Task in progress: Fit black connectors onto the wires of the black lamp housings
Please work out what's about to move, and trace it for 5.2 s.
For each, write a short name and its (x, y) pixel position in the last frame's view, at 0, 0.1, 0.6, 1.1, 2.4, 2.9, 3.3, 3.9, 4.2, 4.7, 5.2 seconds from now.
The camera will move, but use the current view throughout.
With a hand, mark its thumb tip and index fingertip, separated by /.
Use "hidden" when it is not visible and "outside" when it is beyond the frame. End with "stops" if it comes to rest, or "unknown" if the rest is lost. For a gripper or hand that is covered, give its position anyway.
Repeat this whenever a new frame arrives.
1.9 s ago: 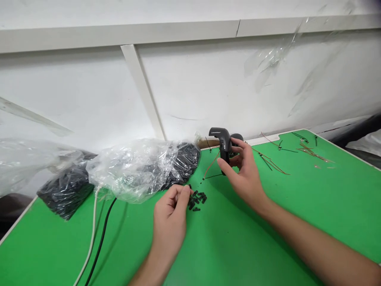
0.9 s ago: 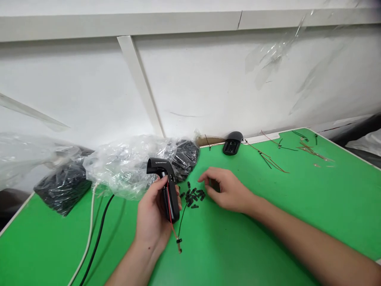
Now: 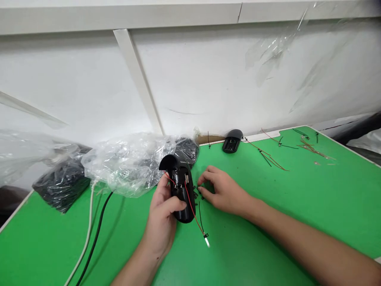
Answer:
black lamp housing with red and black wires: (180, 188) (182, 188) (185, 189) (186, 196) (182, 190) (183, 189) stops
left hand: (184, 199)/(177, 174) (193, 201)/(180, 173) (203, 205)/(184, 174) (191, 184)/(184, 173) (188, 182)/(178, 180) (188, 182)/(179, 182) (188, 183)/(180, 181) (189, 182)/(180, 181) (190, 182)/(180, 180) stops
right hand: (202, 189)/(200, 188) (203, 189)/(201, 188) (202, 183)/(202, 186) (200, 178)/(200, 180) (194, 186)/(193, 183) (194, 186)/(193, 184) (193, 189)/(195, 185) (194, 188)/(196, 185) stops

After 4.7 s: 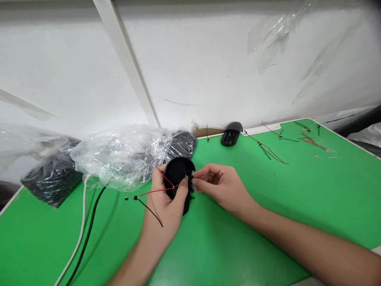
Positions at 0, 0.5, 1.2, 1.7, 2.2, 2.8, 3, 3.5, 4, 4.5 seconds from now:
black lamp housing with red and black wires: (180, 180) (180, 180) (178, 194) (179, 195) (179, 198) (180, 199) (180, 198) (181, 198) (180, 200) (177, 201)
left hand: (186, 177)/(176, 173) (186, 178)/(177, 173) (184, 180)/(171, 178) (186, 179)/(180, 176) (190, 183)/(181, 177) (189, 179)/(183, 180) (189, 180)/(183, 179) (189, 180)/(182, 178) (184, 177)/(185, 176) (159, 164)/(180, 169)
right hand: (192, 183)/(193, 180) (191, 184)/(192, 182) (189, 191)/(186, 181) (188, 193)/(187, 180) (188, 192)/(187, 182) (189, 186)/(187, 182) (189, 186)/(187, 182) (189, 189)/(187, 183) stops

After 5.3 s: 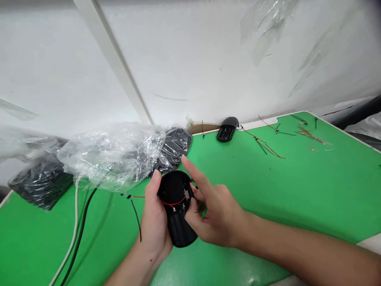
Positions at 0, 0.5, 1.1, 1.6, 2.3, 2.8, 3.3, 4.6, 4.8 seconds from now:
black lamp housing with red and black wires: (178, 208) (177, 209) (179, 211) (182, 213) (184, 215) (183, 216) (184, 216) (178, 213) (177, 214)
left hand: (160, 170)/(172, 173) (160, 169)/(174, 175) (161, 171)/(177, 176) (161, 173)/(185, 183) (161, 177)/(182, 183) (160, 179)/(183, 185) (161, 178)/(186, 186) (153, 173)/(175, 177) (151, 174)/(182, 181)
right hand: (193, 206)/(186, 159) (193, 205)/(183, 160) (191, 206)/(181, 167) (193, 203)/(184, 169) (193, 204)/(183, 171) (193, 205)/(182, 170) (193, 205)/(181, 170) stops

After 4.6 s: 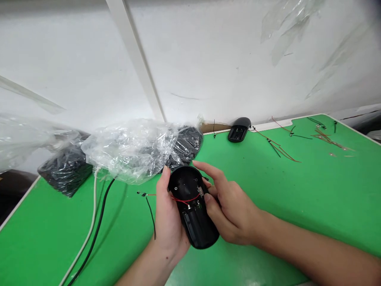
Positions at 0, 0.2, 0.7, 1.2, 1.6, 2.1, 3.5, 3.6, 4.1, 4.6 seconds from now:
left hand: (169, 167)/(189, 173) (168, 168)/(196, 177) (168, 167)/(199, 177) (170, 167)/(201, 180) (170, 167)/(196, 173) (169, 169)/(194, 182) (175, 176)/(190, 178) (175, 176)/(191, 179) (174, 173)/(189, 178) (173, 177)/(189, 181)
right hand: (206, 200)/(194, 165) (207, 197)/(194, 166) (206, 200)/(196, 164) (206, 201)/(195, 168) (206, 204)/(193, 165) (205, 204)/(192, 168) (206, 207)/(194, 167) (205, 207)/(192, 168) (204, 209)/(191, 172) (204, 207)/(193, 175)

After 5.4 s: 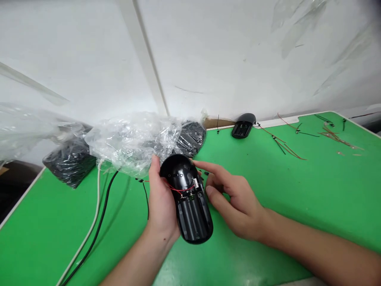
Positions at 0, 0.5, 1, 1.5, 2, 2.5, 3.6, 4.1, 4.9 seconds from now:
black lamp housing with red and black wires: (188, 199) (186, 197) (176, 183) (153, 166) (154, 168) (172, 177) (182, 171) (170, 183) (175, 184)
left hand: (159, 157)/(189, 160) (163, 150)/(188, 161) (185, 165)/(183, 166) (159, 154)/(164, 152) (162, 154)/(162, 154) (181, 168)/(177, 159) (176, 178)/(179, 168) (182, 170)/(176, 161) (190, 172)/(179, 157)
right hand: (208, 190)/(193, 163) (204, 188)/(192, 162) (209, 171)/(200, 158) (185, 210)/(172, 183) (185, 201)/(178, 179) (201, 172)/(194, 161) (201, 171)/(195, 167) (202, 171)/(196, 167) (199, 185)/(188, 167)

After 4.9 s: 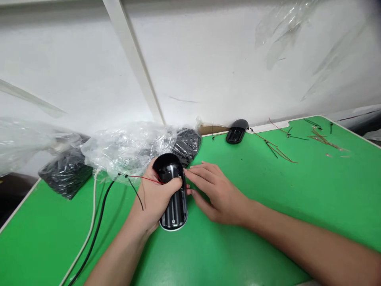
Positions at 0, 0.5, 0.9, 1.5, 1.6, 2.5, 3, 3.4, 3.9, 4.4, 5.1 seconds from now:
black lamp housing with red and black wires: (171, 192) (174, 195) (176, 196) (179, 203) (179, 205) (178, 200) (178, 200) (177, 199) (177, 204) (178, 225) (175, 229)
left hand: (186, 180)/(175, 166) (189, 181)/(176, 166) (185, 174)/(177, 169) (194, 180)/(185, 175) (194, 179)/(185, 176) (186, 169)/(183, 172) (185, 165)/(182, 171) (183, 162)/(181, 171) (189, 168)/(187, 175) (204, 191)/(196, 199) (203, 196)/(193, 205)
right hand: (194, 193)/(183, 175) (198, 192)/(187, 171) (196, 193)/(186, 167) (200, 200)/(187, 168) (200, 199)/(187, 168) (190, 256)/(184, 168) (187, 256)/(187, 166) (187, 251)/(187, 170) (191, 215)/(189, 165) (191, 253)/(179, 178) (193, 241)/(178, 177)

